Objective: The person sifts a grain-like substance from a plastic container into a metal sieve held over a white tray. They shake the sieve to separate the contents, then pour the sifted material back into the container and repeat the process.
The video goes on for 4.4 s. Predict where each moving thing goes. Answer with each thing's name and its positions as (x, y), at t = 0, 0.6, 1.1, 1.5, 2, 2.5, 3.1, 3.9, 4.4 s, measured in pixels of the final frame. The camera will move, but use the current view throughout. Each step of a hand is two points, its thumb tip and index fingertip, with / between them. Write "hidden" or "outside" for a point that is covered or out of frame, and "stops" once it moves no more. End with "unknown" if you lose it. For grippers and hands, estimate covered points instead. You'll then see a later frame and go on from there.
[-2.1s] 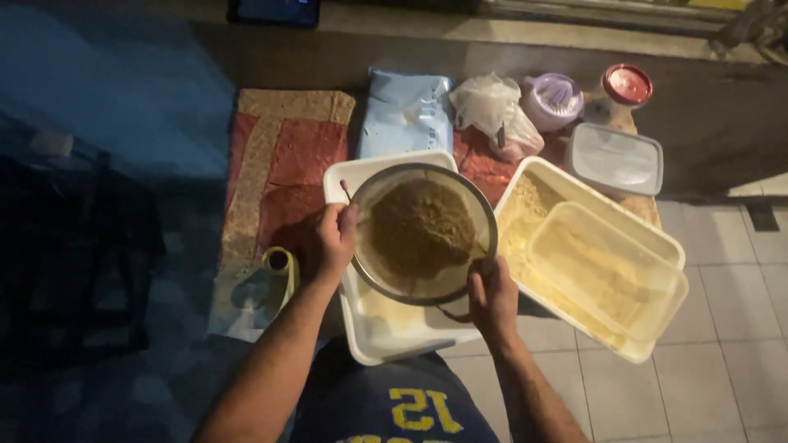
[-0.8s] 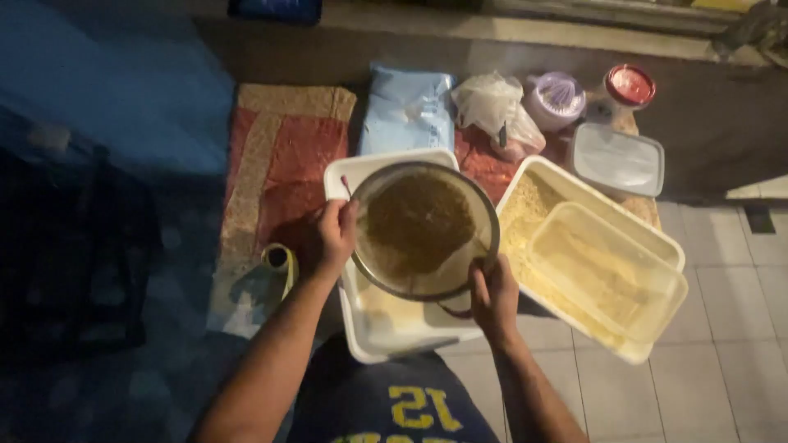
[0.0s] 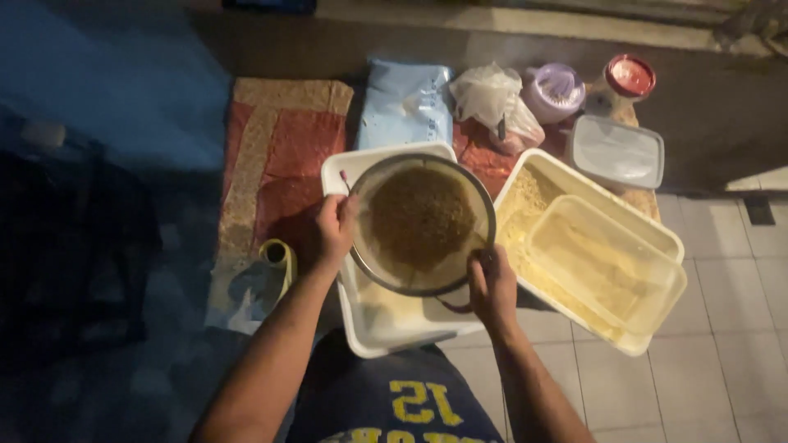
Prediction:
round metal sieve: (420, 225) (418, 227) (419, 221) (423, 222) (441, 186) (414, 247) stops
left hand: (352, 200)/(351, 210) (355, 194)/(353, 206) (353, 195)/(352, 206) (358, 184)/(355, 198) (355, 152)/(351, 167) (342, 228)/(342, 251) (336, 249)/(338, 267) (340, 233)/(344, 249) (343, 237)/(344, 256)
right hand: (472, 260)/(480, 264) (469, 254)/(478, 254) (469, 256)/(479, 255) (477, 248)/(483, 249) (515, 238)/(509, 229) (480, 259)/(478, 257) (479, 257)/(477, 250) (482, 263)/(480, 261) (477, 262)/(477, 261)

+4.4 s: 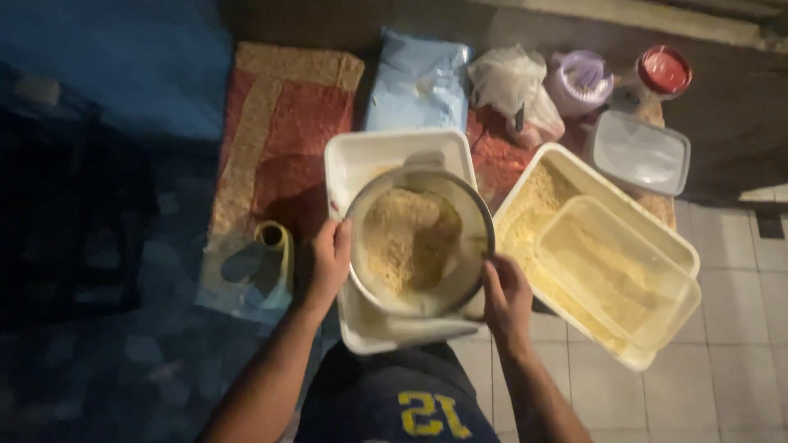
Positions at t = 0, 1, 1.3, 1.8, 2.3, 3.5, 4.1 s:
round metal sieve: (419, 242) (418, 239) (420, 240) (419, 240) (422, 233) (421, 231) (420, 222)
left hand: (344, 222)/(344, 241) (347, 218)/(344, 238) (346, 216)/(348, 232) (347, 215)/(346, 233) (343, 211)/(341, 229) (343, 208)/(345, 219) (337, 206)/(337, 224)

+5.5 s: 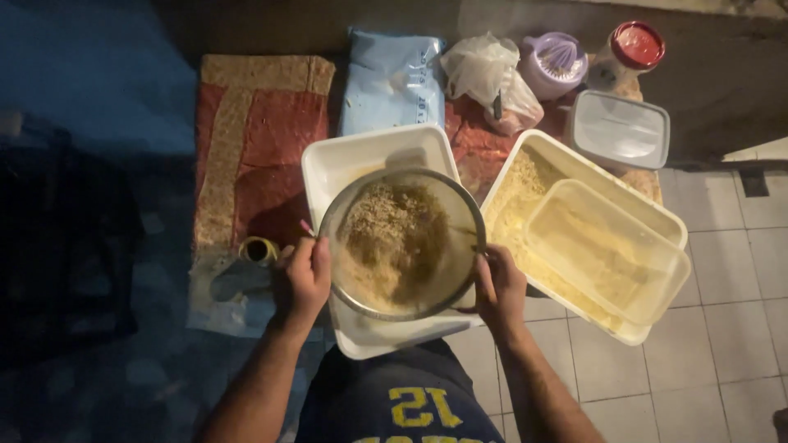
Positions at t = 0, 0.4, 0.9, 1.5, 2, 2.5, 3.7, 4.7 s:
round metal sieve: (401, 244) (399, 243) (401, 246) (404, 238) (397, 239) (398, 232) (400, 232) (395, 227)
left hand: (323, 242)/(320, 258) (325, 236)/(323, 255) (319, 244)/(318, 262) (320, 233)/(320, 251) (320, 227)/(320, 246) (321, 228)/(321, 246) (318, 227)/(317, 243) (315, 223)/(317, 244)
right hand: (473, 256)/(473, 250) (466, 252)/(467, 246) (474, 257)/(475, 249) (475, 247)/(474, 240) (471, 242)/(470, 235) stops

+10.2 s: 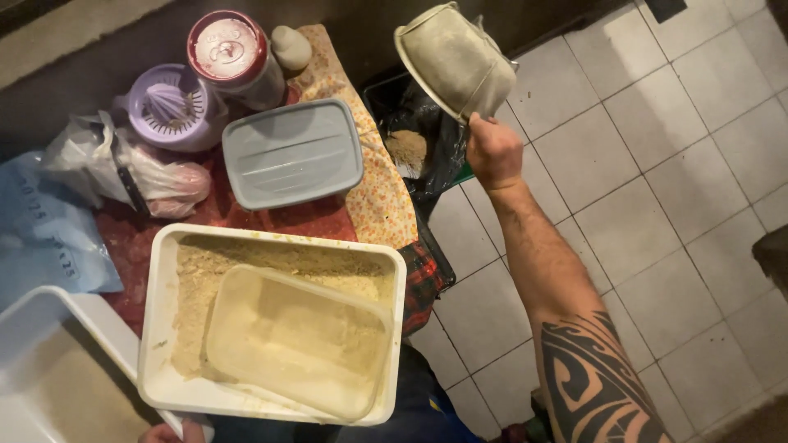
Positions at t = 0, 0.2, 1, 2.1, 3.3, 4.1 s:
round metal sieve: (453, 64) (479, 53) (346, 127) (147, 383) (76, 435) outside
clear rectangular plastic container: (299, 341) (299, 341) (299, 341) (299, 341) (299, 341) (384, 294)
right hand: (482, 120)/(472, 118) (493, 109)/(496, 107) (418, 251)/(430, 247) outside outside/(185, 422) (438, 384)/(459, 382)

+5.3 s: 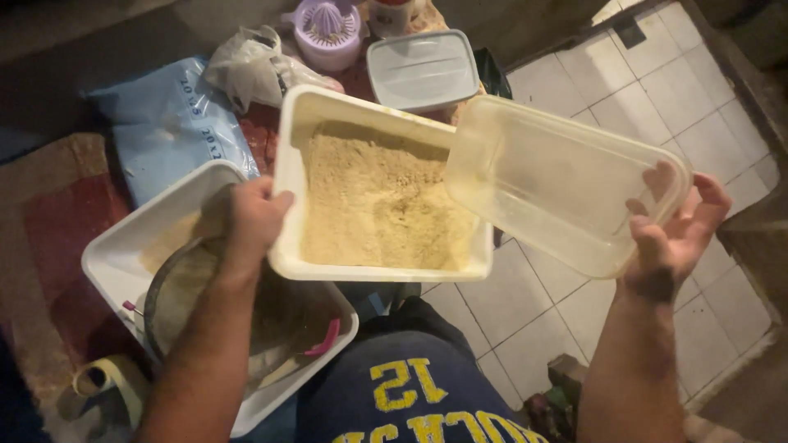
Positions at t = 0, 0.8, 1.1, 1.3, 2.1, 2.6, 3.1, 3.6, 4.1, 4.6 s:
white tub of coarse yellow crumbs: (379, 194) (310, 206) (289, 209) (285, 210) (311, 200) (314, 201) (331, 187) (330, 177) (353, 170) (329, 120)
clear rectangular plastic container: (566, 187) (332, 222) (326, 216) (326, 224) (352, 200) (316, 190) (348, 177) (408, 176) (468, 177) (476, 185)
left hand: (288, 199)/(280, 207) (286, 192)/(279, 210) (287, 188)/(278, 207) (286, 185)/(276, 205) (287, 176)/(286, 200) (263, 171)/(272, 199) (265, 167)/(281, 188) (245, 157)/(271, 183) (276, 178)/(264, 196) (313, 202)/(304, 199)
right hand: (637, 223)/(695, 182) (445, 259)/(397, 216) (448, 256)/(395, 193) (446, 256)/(399, 188) (434, 168)/(445, 114) (417, 154)/(411, 108) (452, 155)/(436, 124) (515, 190)/(494, 143) (559, 197)/(543, 148) (558, 183)/(557, 154)

